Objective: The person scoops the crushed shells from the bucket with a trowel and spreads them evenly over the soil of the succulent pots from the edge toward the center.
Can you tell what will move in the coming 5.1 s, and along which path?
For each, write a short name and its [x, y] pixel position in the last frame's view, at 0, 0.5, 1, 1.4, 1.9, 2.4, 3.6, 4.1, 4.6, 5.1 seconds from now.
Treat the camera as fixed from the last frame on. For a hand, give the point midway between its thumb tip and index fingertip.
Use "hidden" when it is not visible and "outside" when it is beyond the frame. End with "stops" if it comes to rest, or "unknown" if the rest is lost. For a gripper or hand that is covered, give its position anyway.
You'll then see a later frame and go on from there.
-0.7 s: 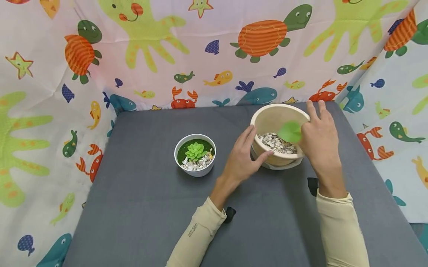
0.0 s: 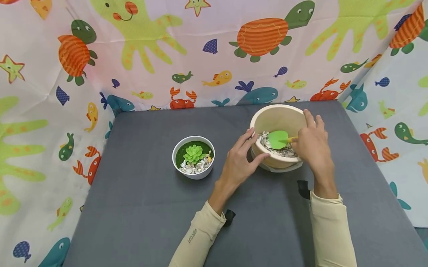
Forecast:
green trowel with yellow handle: [286, 139] [284, 141] [290, 137] [294, 135] [297, 133] [292, 130] [266, 134] [257, 136] [250, 137] [240, 137]
left hand: [264, 145] [263, 144] [263, 144] [263, 144] [262, 144] [254, 143] [232, 140] [226, 140] [216, 141] [206, 142]
right hand: [297, 144] [301, 138] [311, 136] [317, 135] [321, 134] [317, 131] [289, 133] [279, 133] [270, 135] [260, 134]

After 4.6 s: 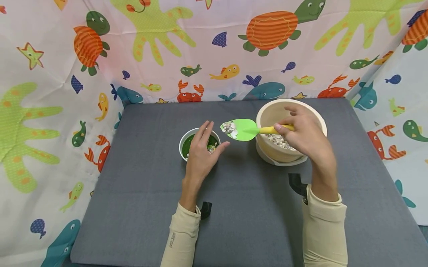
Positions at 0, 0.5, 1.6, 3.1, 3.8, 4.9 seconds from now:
green trowel with yellow handle: [256, 130] [247, 130] [213, 143] [266, 112] [301, 132] [288, 137]
left hand: [223, 133] [213, 134] [197, 146] [197, 149] [264, 132] [273, 139]
right hand: [277, 128] [266, 127] [228, 137] [286, 116] [314, 135] [303, 135]

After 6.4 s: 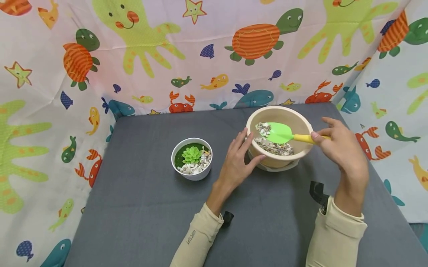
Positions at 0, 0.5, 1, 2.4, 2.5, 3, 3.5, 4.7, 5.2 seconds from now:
green trowel with yellow handle: [290, 136] [289, 135] [280, 135] [254, 138] [252, 138] [243, 138] [230, 141] [201, 150] [202, 148]
left hand: [259, 144] [245, 143] [234, 142] [217, 141] [215, 141] [205, 142] [194, 146] [188, 158] [187, 161]
right hand: [312, 134] [313, 133] [304, 132] [275, 133] [273, 133] [263, 134] [248, 136] [213, 146] [216, 145]

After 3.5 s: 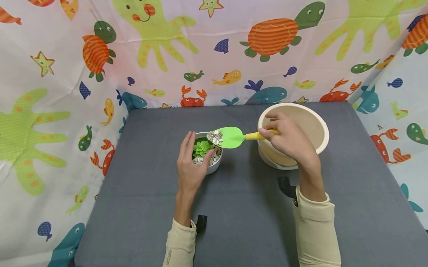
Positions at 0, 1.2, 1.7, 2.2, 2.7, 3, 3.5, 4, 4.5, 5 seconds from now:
green trowel with yellow handle: [242, 137] [213, 145] [214, 143] [244, 128] [314, 129] [308, 128] [302, 135] [299, 136] [292, 140] [291, 140]
left hand: [206, 141] [199, 153] [198, 155] [200, 161] [236, 142] [259, 135] [276, 138] unknown
right hand: [261, 132] [225, 142] [228, 141] [262, 131] [330, 132] [321, 130] [313, 135] [312, 138] [304, 141] [308, 142]

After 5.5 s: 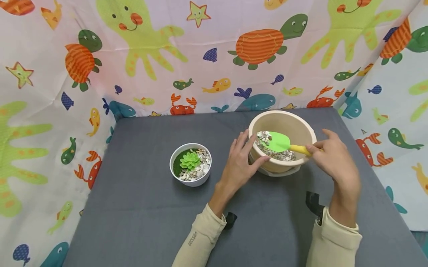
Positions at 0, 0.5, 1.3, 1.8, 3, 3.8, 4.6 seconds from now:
green trowel with yellow handle: [288, 145] [290, 146] [279, 143] [265, 142] [240, 141] [219, 149] [200, 159]
left hand: [263, 145] [255, 143] [242, 144] [230, 144] [203, 148] [192, 155] [184, 160]
right hand: [308, 148] [311, 147] [302, 143] [287, 140] [260, 139] [236, 146] [214, 154]

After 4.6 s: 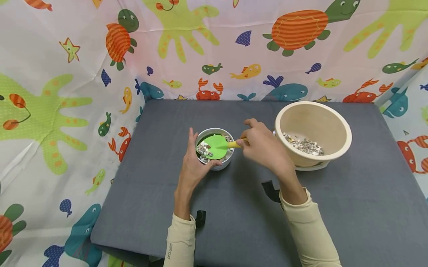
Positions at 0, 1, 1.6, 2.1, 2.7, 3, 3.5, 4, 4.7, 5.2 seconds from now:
green trowel with yellow handle: [226, 145] [238, 133] [314, 119] [333, 131] [324, 136] [323, 137] [308, 139] [310, 139] [324, 135] [329, 133]
left hand: [209, 145] [207, 145] [215, 144] [255, 137] [291, 140] [292, 141] [292, 141] [291, 141] [282, 138] [277, 138]
right hand: [240, 142] [256, 135] [333, 126] [345, 138] [338, 139] [334, 141] [324, 143] [332, 138] [351, 136] [358, 136]

